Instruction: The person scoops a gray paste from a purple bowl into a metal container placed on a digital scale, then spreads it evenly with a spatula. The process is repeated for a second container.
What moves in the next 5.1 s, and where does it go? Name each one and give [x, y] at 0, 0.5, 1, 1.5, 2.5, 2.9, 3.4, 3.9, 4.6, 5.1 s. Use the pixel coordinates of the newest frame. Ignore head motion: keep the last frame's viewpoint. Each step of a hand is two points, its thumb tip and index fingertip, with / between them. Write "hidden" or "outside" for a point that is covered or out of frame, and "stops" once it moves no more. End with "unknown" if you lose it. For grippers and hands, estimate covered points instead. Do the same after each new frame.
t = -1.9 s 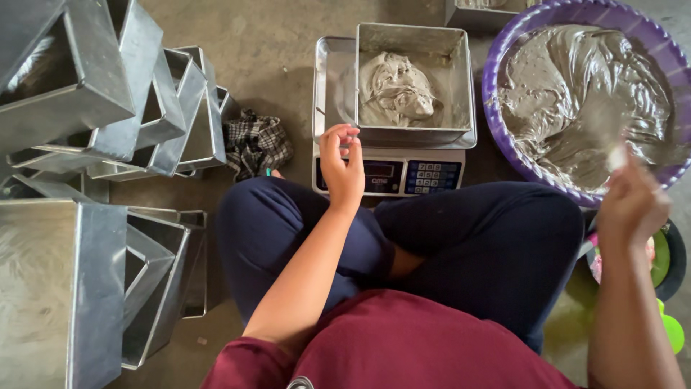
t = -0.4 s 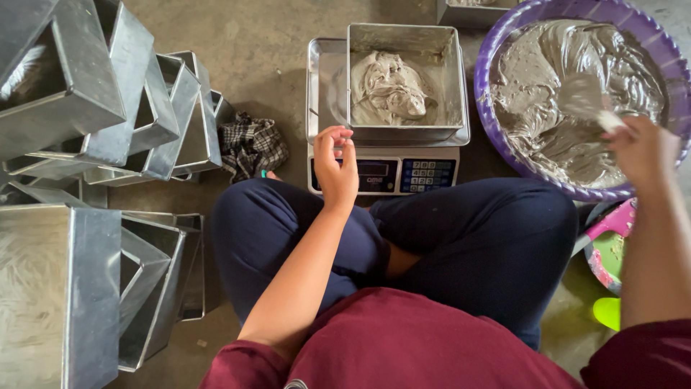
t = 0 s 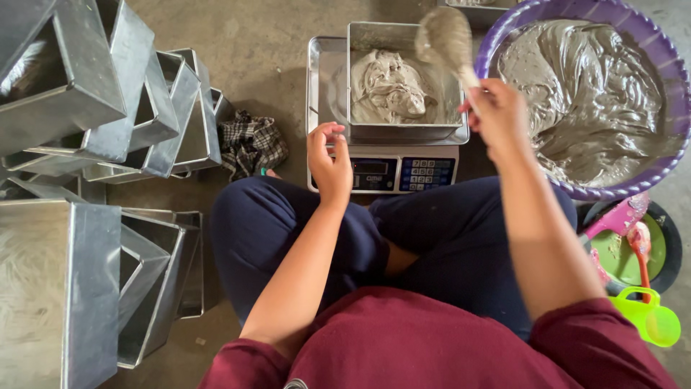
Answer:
white batter-coated spatula: [453, 52] [433, 65] [516, 42] [522, 107] [451, 34] [453, 66] [398, 109] [400, 104] [447, 107] [416, 84]
left hand: [340, 138]/[338, 128] [325, 131]/[325, 124] [341, 131]/[341, 126] [343, 129]/[344, 123] [327, 129]/[328, 123] [322, 119]/[323, 112] [322, 124]/[323, 118] [327, 124]/[327, 117] [334, 125]/[334, 120] [333, 125]/[334, 121]
right hand: [472, 91]/[465, 90] [450, 89]/[456, 67] [536, 75]/[543, 59] [536, 117]/[537, 112] [470, 77]/[451, 79] [471, 96]/[478, 78] [415, 115]/[415, 118] [420, 112]/[418, 107] [476, 106]/[476, 99] [446, 99]/[442, 93]

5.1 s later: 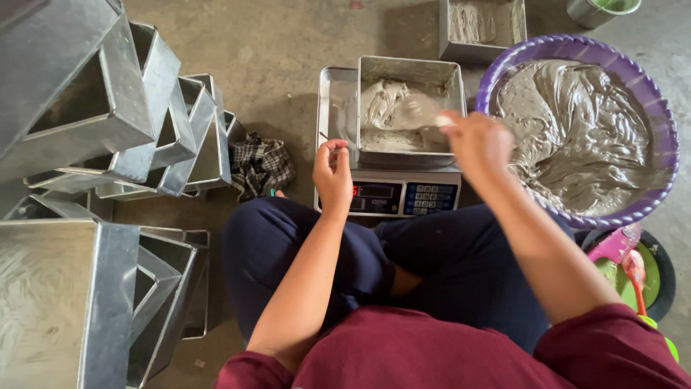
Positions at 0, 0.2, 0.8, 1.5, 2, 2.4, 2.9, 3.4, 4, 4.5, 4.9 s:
white batter-coated spatula: [423, 113] [408, 118] [443, 108] [399, 131] [391, 89] [388, 82] [394, 136] [399, 91] [412, 96] [430, 132] [431, 120]
right hand: [451, 128]/[447, 122] [428, 128]/[429, 120] [458, 121]/[458, 108] [416, 139]/[411, 128] [415, 95]/[415, 89] [403, 93]/[404, 85] [411, 143]/[407, 136] [418, 102]/[413, 90] [438, 106]/[430, 98] [457, 132]/[448, 125] [458, 123]/[454, 118]

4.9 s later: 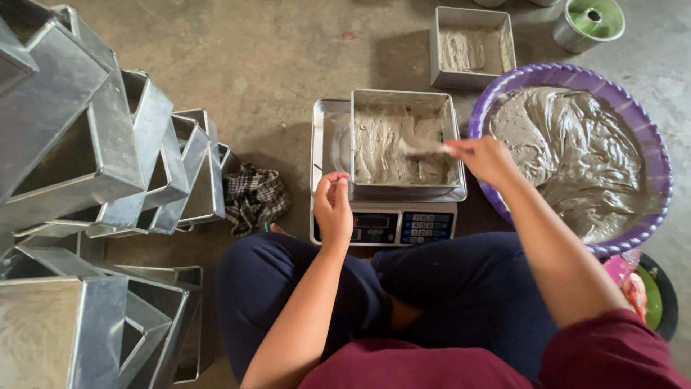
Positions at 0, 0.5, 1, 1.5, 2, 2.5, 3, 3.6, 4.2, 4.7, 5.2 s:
white batter-coated spatula: [425, 149] [434, 123] [440, 138] [434, 160] [443, 173] [444, 159] [470, 99] [477, 126] [515, 147] [440, 128] [455, 85]
left hand: [342, 179]/[346, 178] [341, 179]/[345, 178] [345, 179]/[350, 178] [342, 182]/[346, 179] [341, 186]/[345, 183] [341, 189]/[345, 186] [338, 185]/[342, 183] [337, 171]/[337, 167] [343, 174]/[345, 171] [343, 175]/[344, 171] [356, 146]/[350, 145]
right hand: [452, 153]/[447, 147] [453, 133]/[452, 126] [461, 151]/[458, 139] [453, 170]/[456, 162] [458, 163]/[479, 156] [471, 150]/[479, 155] [497, 143]/[498, 137] [495, 161]/[489, 155] [530, 163]/[530, 156] [465, 147]/[464, 143] [474, 125]/[460, 121]

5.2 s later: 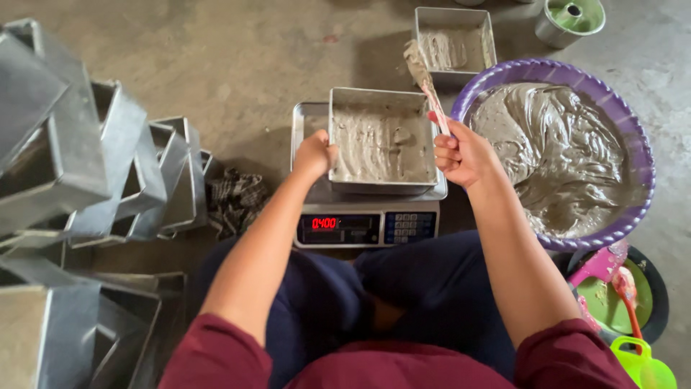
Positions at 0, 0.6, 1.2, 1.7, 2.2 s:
white batter-coated spatula: [425, 82] [568, 18] [534, 25] [395, 96] [104, 209]
square metal baking pan: [382, 139] [463, 12] [469, 17] [469, 17] hidden
left hand: [333, 147]/[327, 147] [440, 29]/[428, 30] [462, 54]/[443, 49] [360, 174]/[358, 165] outside
right hand: [447, 122]/[432, 118] [565, 48]/[550, 38] [526, 70]/[516, 58] [407, 139]/[397, 146] [130, 238]/[127, 231]

